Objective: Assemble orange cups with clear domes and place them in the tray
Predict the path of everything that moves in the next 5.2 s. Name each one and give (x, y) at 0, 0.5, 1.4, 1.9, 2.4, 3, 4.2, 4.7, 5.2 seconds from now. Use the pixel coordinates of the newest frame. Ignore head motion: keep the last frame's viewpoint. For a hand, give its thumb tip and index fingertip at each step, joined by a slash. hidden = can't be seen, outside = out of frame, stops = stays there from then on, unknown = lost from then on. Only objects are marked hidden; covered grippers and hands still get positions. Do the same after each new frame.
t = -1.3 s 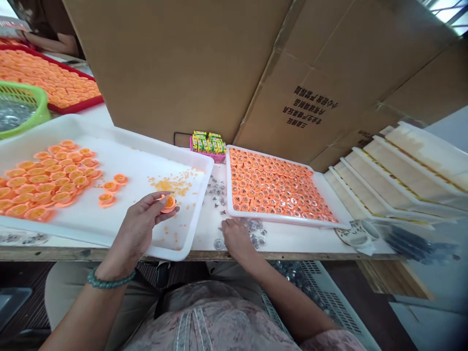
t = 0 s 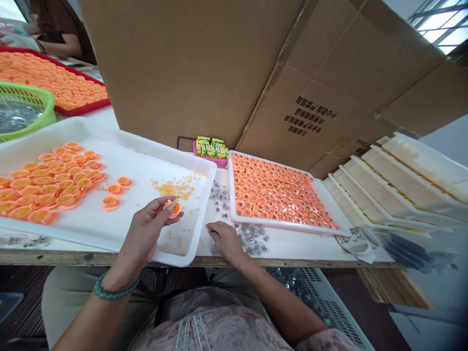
orange cup: (174, 209) (175, 211) (172, 210) (174, 211) (175, 209) (172, 208) (216, 210) hidden hidden
clear dome: hidden (209, 216) (188, 208) (188, 209) (183, 208) (173, 206) (217, 208) hidden hidden
right hand: (212, 232)/(205, 227) (209, 222)/(209, 214) (194, 206)/(195, 201) (191, 207)/(190, 199) (183, 207)/(186, 202) (171, 206)/(175, 203) (218, 213)/(217, 203) unknown

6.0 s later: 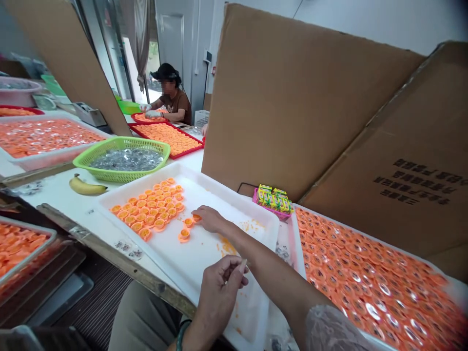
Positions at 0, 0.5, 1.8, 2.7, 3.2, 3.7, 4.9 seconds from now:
orange cup: (197, 216) (219, 235) (219, 246) (238, 261) stops
left hand: (244, 262)/(248, 267) (207, 240)/(205, 228) (218, 246)/(223, 242) (240, 259)/(246, 256) stops
right hand: (197, 223)/(191, 214) (217, 242)/(214, 228) (226, 241)/(221, 241) (293, 306)/(281, 299) (277, 296)/(272, 292) (279, 304)/(268, 289) (286, 294)/(284, 279)

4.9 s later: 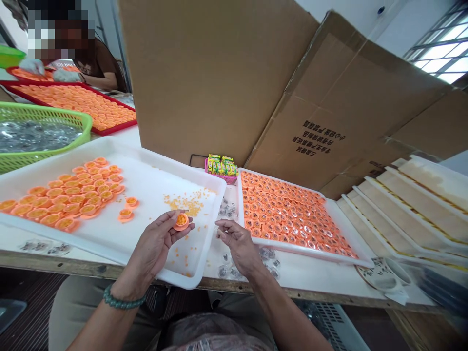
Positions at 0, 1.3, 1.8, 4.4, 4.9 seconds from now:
orange cup: (181, 221) (184, 221) (183, 222) (325, 203) hidden
clear dome: (219, 228) (198, 217) (197, 226) (326, 202) hidden
right hand: (220, 233)/(219, 223) (201, 223)/(199, 214) (201, 224)/(201, 220) (323, 198)/(321, 202) (323, 199)/(326, 200)

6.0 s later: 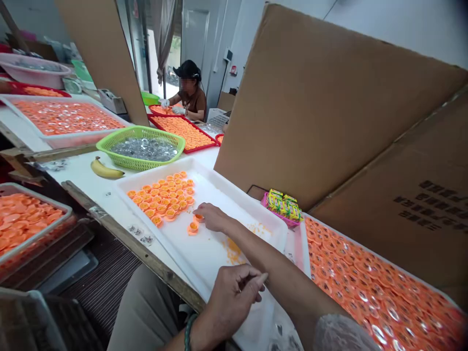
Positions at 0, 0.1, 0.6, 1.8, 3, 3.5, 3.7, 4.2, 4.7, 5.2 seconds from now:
orange cup: (198, 216) (200, 217) (256, 253) (269, 271) (252, 262) (263, 269) stops
left hand: (266, 275)/(269, 290) (263, 272)/(267, 284) (237, 248)/(236, 236) (251, 256)/(253, 255) (243, 252)/(244, 250) (249, 255)/(248, 253) stops
right hand: (202, 221)/(193, 215) (203, 221)/(197, 217) (247, 255)/(240, 242) (284, 283)/(274, 280) (250, 253)/(245, 251) (293, 271)/(283, 269) (281, 279)/(275, 274) (280, 288)/(274, 279) (277, 299)/(272, 282) (296, 298)/(288, 286)

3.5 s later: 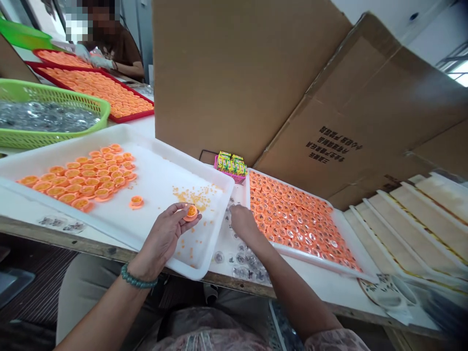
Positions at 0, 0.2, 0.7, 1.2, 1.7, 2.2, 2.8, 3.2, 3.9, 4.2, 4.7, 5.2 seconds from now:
clear dome: hidden hidden hidden hidden (231, 230) (218, 220) (209, 213) (205, 217) (202, 209) (194, 210) stops
left hand: (189, 208)/(188, 207) (190, 209)/(190, 207) (189, 208)/(190, 206) (189, 208)/(190, 206) (189, 208)/(189, 206) (188, 207)/(190, 206) (191, 206)/(190, 206) (192, 206)/(190, 206) (192, 207)/(194, 204) (194, 206)/(195, 205) (197, 208)/(199, 206) (200, 210)/(201, 206)
right hand: (235, 213)/(229, 214) (228, 221)/(224, 220) (228, 228)/(224, 224) (225, 236)/(221, 226) (233, 229)/(229, 223) (222, 223)/(222, 212) (211, 216)/(212, 204) (207, 219)/(209, 212) (203, 210)/(203, 207) (196, 207)/(197, 206) (197, 210)/(196, 208) (198, 223)/(192, 204)

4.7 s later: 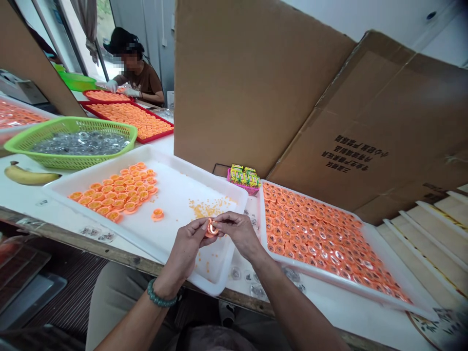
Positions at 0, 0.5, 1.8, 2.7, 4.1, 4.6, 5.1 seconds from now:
left hand: (214, 222)/(216, 219) (217, 224)/(218, 220) (216, 229)/(211, 225) (217, 229)/(213, 223) (219, 231)/(218, 225) (221, 234)/(216, 221) (221, 238)/(219, 226)
right hand: (214, 223)/(213, 221) (215, 237)/(210, 218) (212, 235)/(209, 221) (213, 237)/(211, 221) (216, 239)/(217, 222) (225, 233)/(221, 227) (226, 235)/(221, 236)

